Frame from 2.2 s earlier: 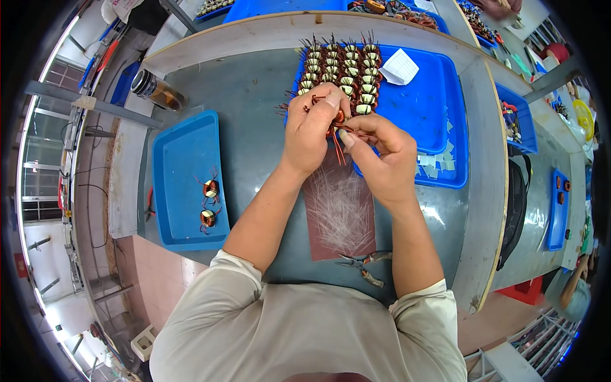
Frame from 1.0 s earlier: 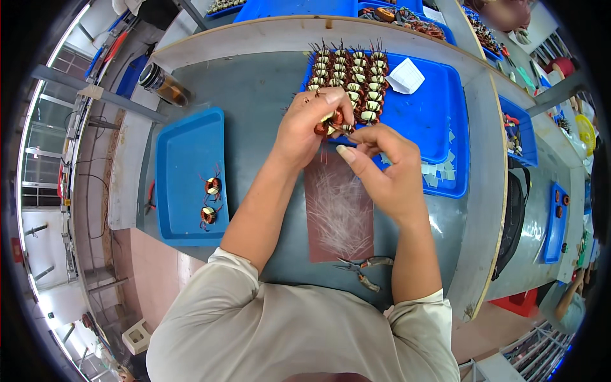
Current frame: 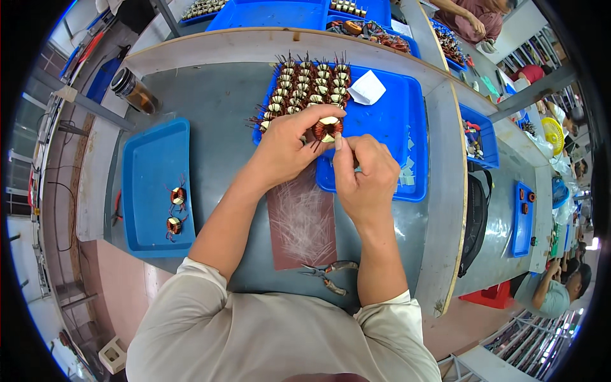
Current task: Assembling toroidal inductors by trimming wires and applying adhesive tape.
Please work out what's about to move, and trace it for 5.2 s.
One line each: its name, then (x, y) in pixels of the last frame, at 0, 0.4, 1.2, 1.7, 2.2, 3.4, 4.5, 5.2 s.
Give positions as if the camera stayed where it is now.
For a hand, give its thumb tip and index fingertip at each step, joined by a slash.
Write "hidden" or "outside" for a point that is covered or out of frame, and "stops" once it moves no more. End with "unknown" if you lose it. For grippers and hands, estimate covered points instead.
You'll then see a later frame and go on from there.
copper-wound toroidal inductor: (328, 129) (321, 116) (327, 107) (323, 105) (356, 150) (298, 236) (306, 275) (308, 272)
small translucent spacer piece: hidden hidden hidden (396, 178) (379, 199) (326, 225) (315, 230) (340, 219)
left hand: (330, 144)/(341, 111) (330, 132)/(334, 101) (329, 127)/(331, 96) (328, 125)/(330, 94) (369, 179)/(377, 145) (301, 250)/(304, 232) (301, 281)/(313, 272) (303, 280)/(315, 268)
right hand: (335, 143)/(343, 148) (401, 164)/(404, 168) (388, 178)/(396, 175) (395, 177)/(398, 176) (379, 207)/(386, 202) (326, 231)/(331, 225) (320, 233)/(322, 232) (339, 224)/(343, 210)

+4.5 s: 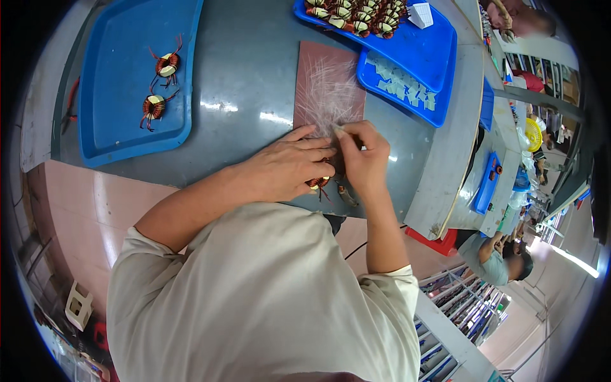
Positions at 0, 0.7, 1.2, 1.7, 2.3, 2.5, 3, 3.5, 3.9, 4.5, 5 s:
copper-wound toroidal inductor: (319, 178) (321, 175) (322, 174) (323, 175) (320, 175) (327, 157) (430, 93) (433, 69) (425, 74) (424, 91) (423, 110)
small translucent spacer piece: (336, 128) (365, 122) (353, 118) (335, 126) (346, 128) (390, 136) (440, 136) (447, 81) (435, 83) (450, 105) (432, 119)
left hand: (312, 184)/(327, 175) (314, 184)/(330, 171) (314, 186)/(330, 171) (316, 185)/(329, 173) (313, 184)/(328, 169) (318, 174)/(334, 147) (428, 108)/(448, 80) (428, 78)/(453, 61) (416, 74)/(444, 63) (423, 107)/(441, 89) (421, 121)/(439, 108)
right hand: (342, 132)/(344, 131) (364, 126)/(369, 113) (356, 121)/(356, 119) (345, 126)/(347, 127) (353, 134)/(354, 129) (392, 138)/(387, 137) (441, 148)/(443, 143) (445, 92)/(451, 92) (436, 92)/(438, 92) (456, 117)/(447, 122) (442, 125)/(437, 135)

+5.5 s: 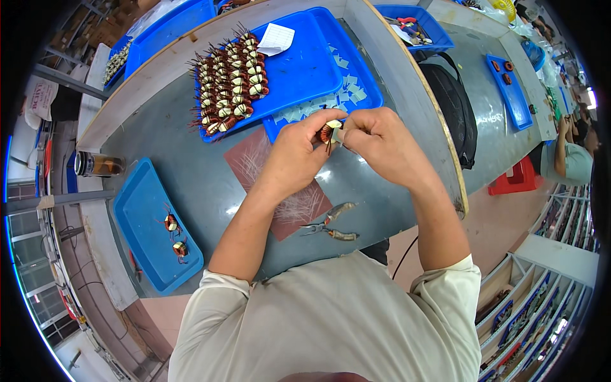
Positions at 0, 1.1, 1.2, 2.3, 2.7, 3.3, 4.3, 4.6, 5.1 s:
copper-wound toroidal inductor: (330, 133) (335, 137) (335, 139) (353, 157) (357, 162) (361, 168) (349, 144) (361, 148) (363, 153)
small translucent spacer piece: (337, 136) (336, 145) (336, 147) (354, 162) (357, 167) (362, 170) (350, 142) (355, 146) (363, 153)
left hand: (333, 148)/(342, 117) (335, 153)/(343, 123) (335, 152)/(346, 125) (364, 169)/(373, 148) (362, 176)/(372, 158) (369, 182)/(378, 163) (356, 157)/(366, 136) (351, 135)/(362, 156) (346, 166)/(353, 122)
right hand: (351, 133)/(357, 142) (344, 144)/(343, 149) (342, 148)/(341, 151) (348, 168)/(342, 136) (351, 174)/(349, 156) (358, 177)/(352, 154) (382, 155)/(370, 140) (358, 165)/(361, 136) (379, 144)/(358, 151)

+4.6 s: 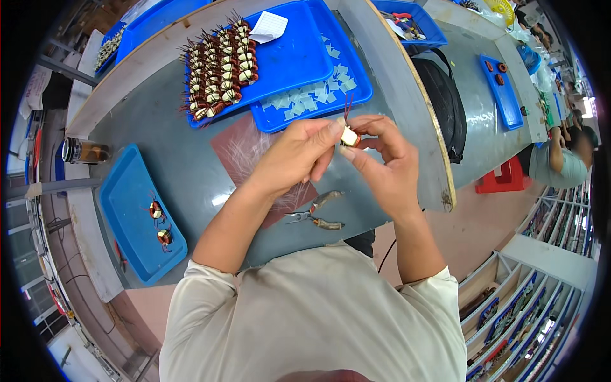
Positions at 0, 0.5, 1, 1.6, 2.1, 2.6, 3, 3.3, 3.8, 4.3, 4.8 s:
copper-wound toroidal inductor: (349, 137) (350, 141) (345, 142) (351, 142) (351, 143) (351, 141) (354, 148) (358, 153) (342, 133) (358, 153) (250, 218)
small translucent spacer piece: (343, 134) (351, 141) (346, 142) (353, 145) (353, 146) (352, 142) (354, 150) (359, 155) (342, 134) hidden hidden
left hand: (339, 122)/(350, 145) (333, 153)/(342, 109) (334, 159)/(350, 128) (342, 151)/(354, 127) (339, 149)/(356, 126) (344, 155)/(354, 124) (347, 161)/(361, 128) (347, 163)/(370, 134) (347, 152)/(353, 119) (377, 179)/(367, 147) (226, 210)/(263, 208)
right hand: (345, 153)/(350, 124) (367, 133)/(346, 140) (373, 134)/(344, 143) (358, 153)/(340, 146) (359, 153)/(341, 147) (360, 151)/(343, 142) (357, 159)/(346, 148) (357, 161)/(352, 152) (372, 150)/(351, 147) (351, 224)/(349, 220) outside

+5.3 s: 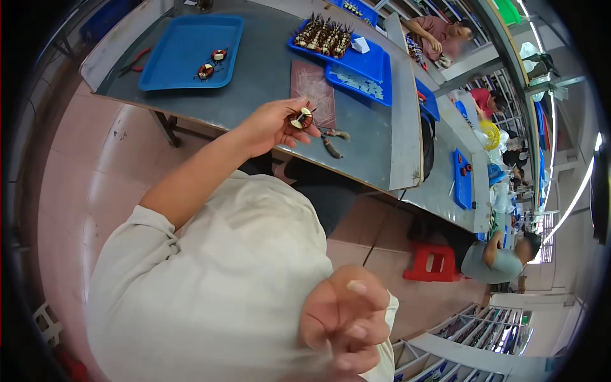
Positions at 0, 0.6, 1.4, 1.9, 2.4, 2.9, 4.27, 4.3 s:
copper-wound toroidal inductor: (302, 118) (309, 113) (321, 103) (333, 103) (325, 113) (274, 123) (314, 134) (314, 134)
needle-nose pliers: (324, 135) (324, 135) (345, 141) (338, 133) (333, 135) (401, 159) (331, 149) (331, 149)
small translucent spacer piece: hidden hidden (321, 104) (333, 104) (325, 115) hidden (315, 135) (315, 135)
left hand: (302, 99)/(315, 106) (313, 91)/(326, 99) (326, 118)/(333, 100) (339, 115)/(342, 102) (327, 126)/(337, 112) (278, 133)/(283, 127) (315, 147)/(325, 130) (315, 147)/(324, 130)
right hand: (305, 337)/(324, 363) (320, 186)/(329, 168) (335, 141)/(345, 136) (333, 143)/(340, 125) (329, 147)/(338, 127) (388, 157)/(389, 153) (329, 156)/(335, 139) (329, 155)/(335, 139)

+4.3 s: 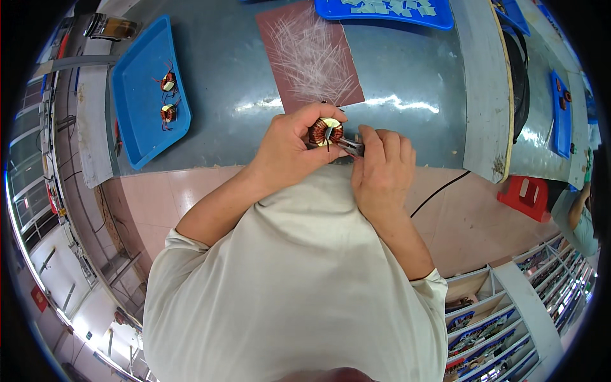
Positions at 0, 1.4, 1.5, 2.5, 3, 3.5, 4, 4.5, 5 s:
copper-wound toroidal inductor: (327, 132) (308, 149) (311, 133) (309, 172) (307, 144) (316, 148) (324, 147) stops
needle-nose pliers: (357, 149) (349, 154) (370, 149) (346, 183) (352, 164) (366, 152) (359, 153) stops
small translucent spacer piece: (327, 133) (314, 135) (313, 135) (310, 141) (308, 145) (318, 149) hidden hidden hidden
left hand: (333, 151)/(341, 120) (311, 169)/(319, 154) (324, 159)/(326, 139) (299, 189)/(308, 180) (324, 164)/(325, 148) (334, 161)/(338, 154) (344, 163)/(343, 156) stops
right hand: (360, 151)/(362, 127) (357, 165)/(353, 147) (368, 158)/(370, 126) (349, 188)/(344, 174) (346, 167)/(346, 158) (368, 157)/(364, 136) (362, 159)/(355, 141) (365, 159)/(360, 138) (366, 154)/(362, 135)

